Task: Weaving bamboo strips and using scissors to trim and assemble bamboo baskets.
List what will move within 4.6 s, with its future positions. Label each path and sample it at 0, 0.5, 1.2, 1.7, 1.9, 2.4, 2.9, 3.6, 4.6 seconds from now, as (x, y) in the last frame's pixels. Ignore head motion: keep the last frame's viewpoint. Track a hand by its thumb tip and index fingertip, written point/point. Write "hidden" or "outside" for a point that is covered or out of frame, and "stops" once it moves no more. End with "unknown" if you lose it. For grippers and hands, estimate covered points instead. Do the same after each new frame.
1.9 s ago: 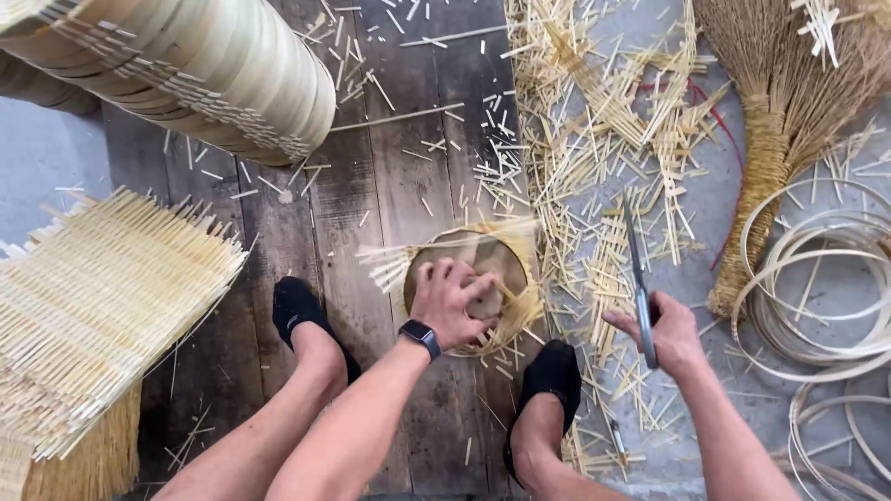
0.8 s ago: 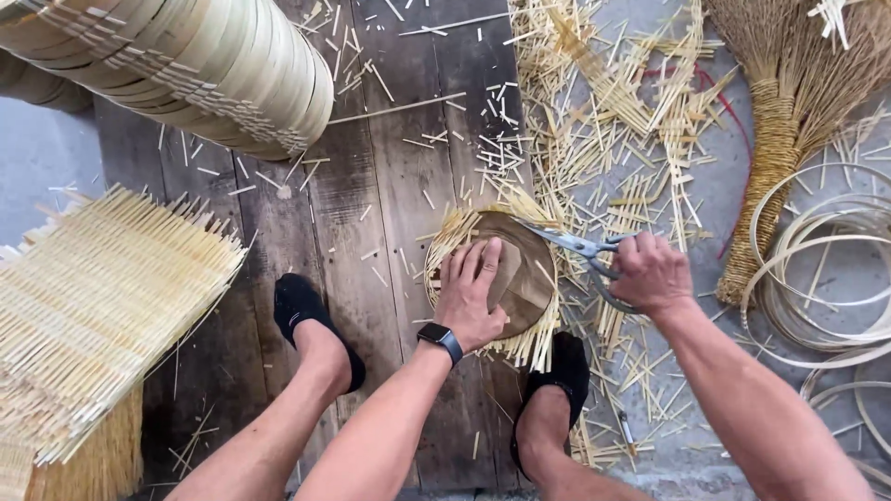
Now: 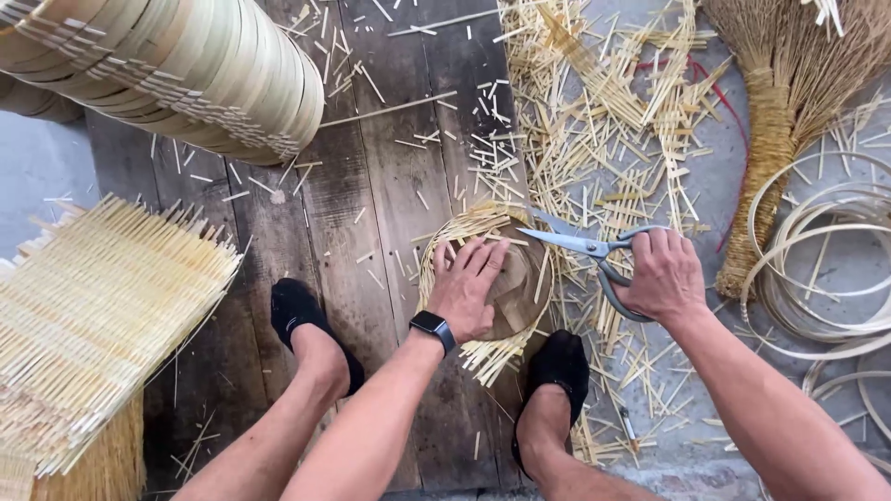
large metal scissors: (599, 249) (594, 250) (587, 253) (565, 247) (574, 251) (581, 253) (559, 247) (563, 242) (578, 238)
left hand: (486, 308)/(504, 237) (468, 258)/(460, 217) (509, 266)/(451, 235) (517, 303)/(472, 232) (514, 316)/(484, 235) (491, 299)/(472, 240) (486, 301)/(457, 235) (483, 308)/(476, 242) (473, 314)/(511, 277)
right hand: (599, 268)/(634, 244) (627, 260)/(640, 258) (608, 267)/(629, 256) (599, 265)/(622, 254) (610, 269)/(620, 255) (611, 268)/(624, 248) (575, 270)/(601, 248) (593, 259)/(601, 239) (605, 244)/(619, 239)

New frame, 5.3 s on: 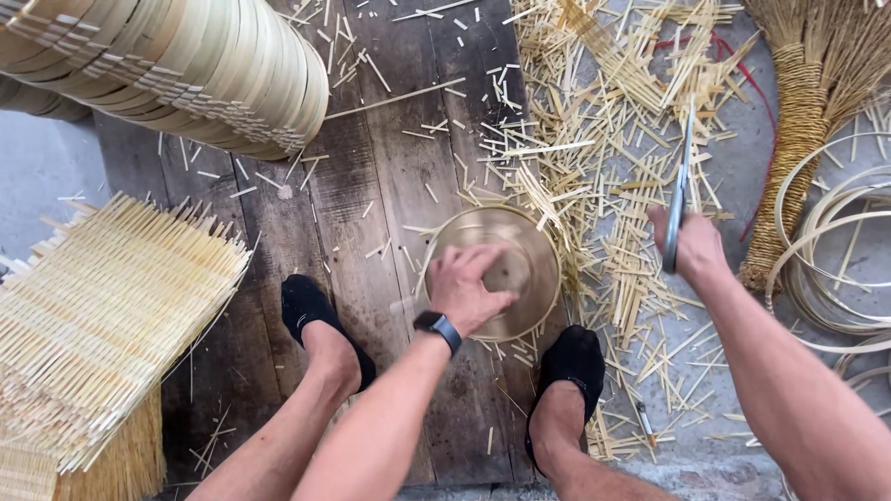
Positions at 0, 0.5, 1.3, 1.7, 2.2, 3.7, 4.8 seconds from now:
large metal scissors: (679, 192) (590, 252) (635, 209) stops
round wooden mold with handle: (493, 273) (502, 278) (516, 290) (522, 285) (519, 287) (509, 254) (545, 283)
round woven bamboo basket: (493, 273) (501, 278) (516, 290) (521, 285) (519, 287) (510, 254) (491, 264)
ragged woven bamboo offcut: (546, 198) (546, 198) (563, 186) outside (691, 6) stops
left hand: (507, 312)/(520, 262) (521, 294)/(500, 243) (528, 217)/(515, 221) (528, 211)/(519, 215) (530, 214)/(520, 218) (478, 301)/(482, 297) (439, 239)/(464, 233)
right hand: (648, 212)/(666, 233) (601, 281)/(632, 263) (559, 242)/(564, 230) (642, 168)/(651, 156) (573, 247)/(579, 250) (559, 292)/(558, 265) (566, 280)/(564, 241)

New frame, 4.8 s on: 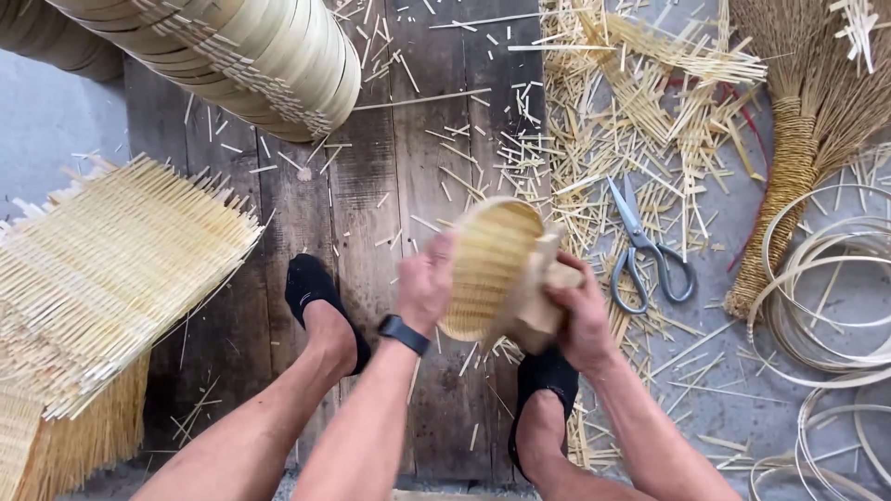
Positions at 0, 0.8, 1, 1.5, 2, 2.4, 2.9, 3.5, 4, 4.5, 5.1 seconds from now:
round wooden mold with handle: (536, 292) (643, 287) (639, 293) (644, 297) (650, 301) (570, 265) (494, 264) (494, 259) hidden hidden hidden
round woven bamboo basket: (487, 269) (486, 236) (477, 150) outside outside outside hidden hidden hidden hidden hidden
square woven bamboo mat: (118, 271) (118, 271) (118, 271) (118, 271) (118, 271) (118, 271) (118, 271) (85, 268) (479, 260) (505, 247) (504, 240)
left hand: (445, 236)/(467, 235) (442, 295)/(466, 283) (411, 223)/(433, 204) outside outside (468, 252)/(450, 241) (250, 265)/(233, 241) (181, 242)/(181, 254) (473, 343)/(482, 296) (441, 257)/(435, 248) (434, 234)/(381, 208)
right hand: (557, 289)/(556, 255) (634, 279)/(682, 247) (630, 286)/(679, 252) (633, 290)/(684, 256) (638, 293)/(691, 258) (637, 265)/(610, 235) (553, 281)/(543, 280) (589, 271)/(575, 271) (551, 277)/(551, 263) (619, 259)/(625, 248) (815, 286)/(826, 292)

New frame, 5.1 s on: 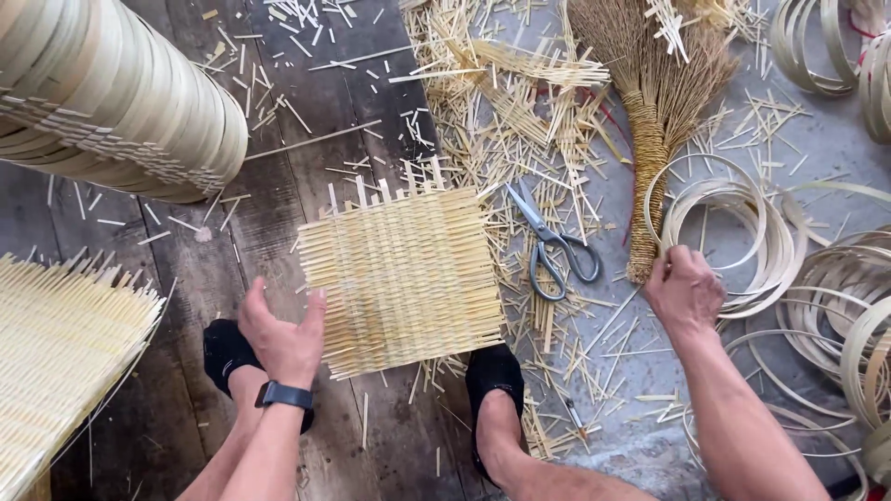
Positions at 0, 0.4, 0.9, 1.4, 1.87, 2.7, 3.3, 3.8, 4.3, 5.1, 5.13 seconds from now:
square woven bamboo mat: (401, 278) (401, 278) (401, 278) (401, 278) (401, 278) (401, 278) (401, 278) (398, 280) (410, 270) (404, 306) (405, 306)
thin bamboo hoop: (706, 213) (419, 287) (360, 359) (347, 340) (360, 318) (385, 309) (388, 307) (381, 304) (390, 286) (390, 300) (392, 300)
left hand: (325, 295)/(260, 283) (326, 262)/(361, 247) (274, 297)/(302, 310) (272, 299)/(289, 324) (293, 297)/(299, 299) (330, 303)/(320, 297) (330, 298)/(327, 288) (360, 245)/(352, 226) (379, 225)/(380, 217) (371, 228)/(371, 251) (371, 227)/(373, 249)
right hand: (659, 259)/(668, 262) (472, 347)/(452, 339) (455, 222)/(444, 258) (457, 233)/(447, 274) (448, 274)/(452, 263) (454, 274)/(462, 262) (460, 274)/(466, 263) (370, 376)/(368, 304) (378, 363)/(367, 312) (402, 230)/(404, 238) (406, 229)/(407, 237)

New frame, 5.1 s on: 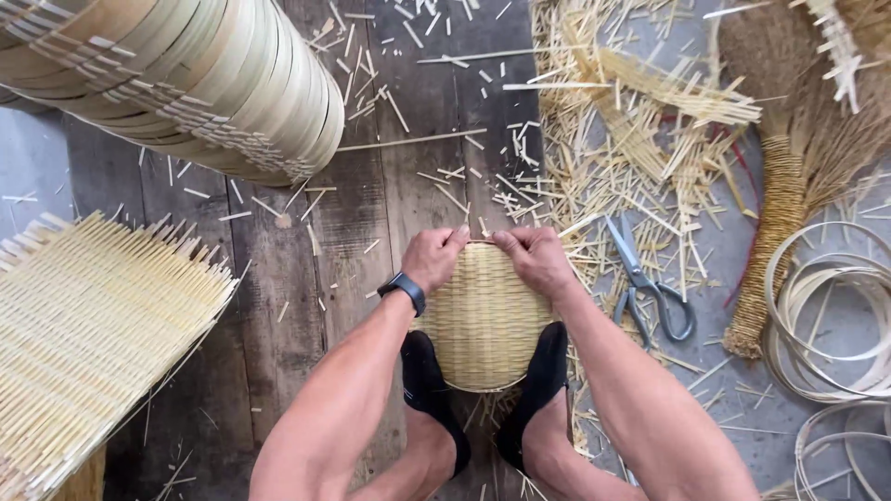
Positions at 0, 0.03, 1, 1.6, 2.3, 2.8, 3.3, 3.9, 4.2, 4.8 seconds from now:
large metal scissors: (639, 278) (639, 278) (609, 293) (605, 321) (642, 306) (574, 350) (599, 351) (583, 301) (574, 303) (559, 280)
round wooden mold with handle: hidden hidden (477, 331) (471, 320) (473, 307) (476, 313) (485, 324) (494, 323) (491, 325) (488, 319)
square woven bamboo mat: (482, 313) (483, 313) (480, 335) (472, 324) (474, 308) (477, 314) (487, 326) (495, 324) (492, 326) (487, 319)
left hand: (467, 229)/(458, 250) (467, 227)/(460, 247) (480, 366)/(500, 310) (513, 347)/(499, 302) (512, 332)/(471, 287) (447, 280)/(426, 277) (455, 286)/(404, 258) (498, 343)/(505, 289) (494, 349)/(508, 294) (478, 353)/(517, 308)
right hand: (497, 236)/(496, 244) (501, 236)/(498, 244) (619, 344)/(649, 320) (590, 369)/(603, 364) (612, 344)/(621, 362) (564, 388)/(608, 365) (597, 390)/(635, 383) (594, 341)/(624, 325) (576, 334)/(615, 314) (587, 306)/(608, 296)

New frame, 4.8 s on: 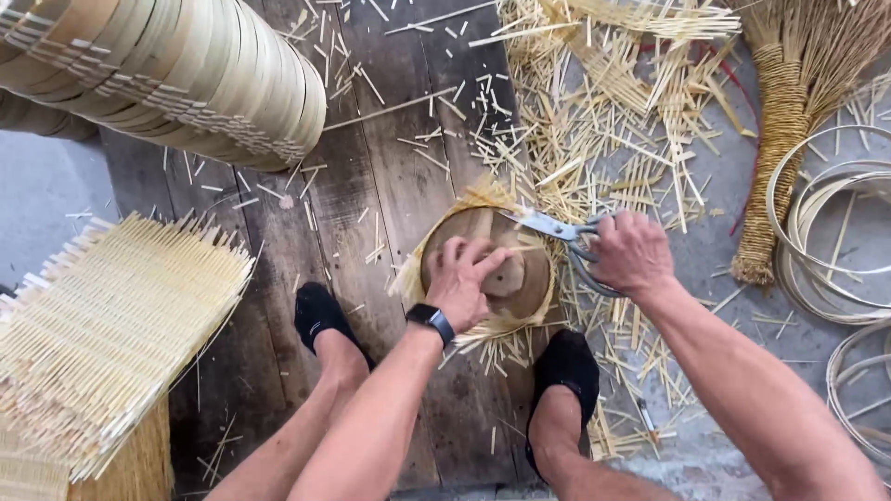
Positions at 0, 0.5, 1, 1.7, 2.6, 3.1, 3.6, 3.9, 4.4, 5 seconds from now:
large metal scissors: (568, 232) (584, 242) (577, 244) (584, 247) (582, 233) (568, 243) (568, 238) (566, 236) (575, 245) (588, 235)
round wooden mold with handle: (486, 269) (484, 274) (486, 276) (484, 274) (475, 273) (482, 274) (480, 273) (486, 272) (484, 285) (482, 291)
square woven bamboo mat: (483, 269) (483, 274) (486, 276) (484, 274) (475, 273) (482, 274) (480, 273) (486, 272) (484, 285) (482, 291)
thin bamboo hoop: (486, 269) (484, 274) (486, 276) (484, 274) (475, 273) (482, 274) (480, 273) (486, 272) (484, 285) (482, 291)
left hand: (479, 302)/(513, 256) (511, 309)/(512, 265) (494, 325)/(510, 285) (489, 299)/(483, 234) (514, 316)/(506, 258) (514, 306)/(463, 237) (508, 301)/(476, 230) (505, 313)/(495, 239) (490, 309)/(512, 265) (482, 318)/(514, 287)
right hand: (592, 251)/(614, 239) (614, 251)/(628, 245) (594, 260)/(627, 246) (615, 262)/(625, 244) (613, 254)/(630, 247) (602, 254)/(613, 242) (598, 253)/(612, 244) (596, 250)/(612, 235) (612, 249)/(619, 243) (614, 250)/(629, 247)

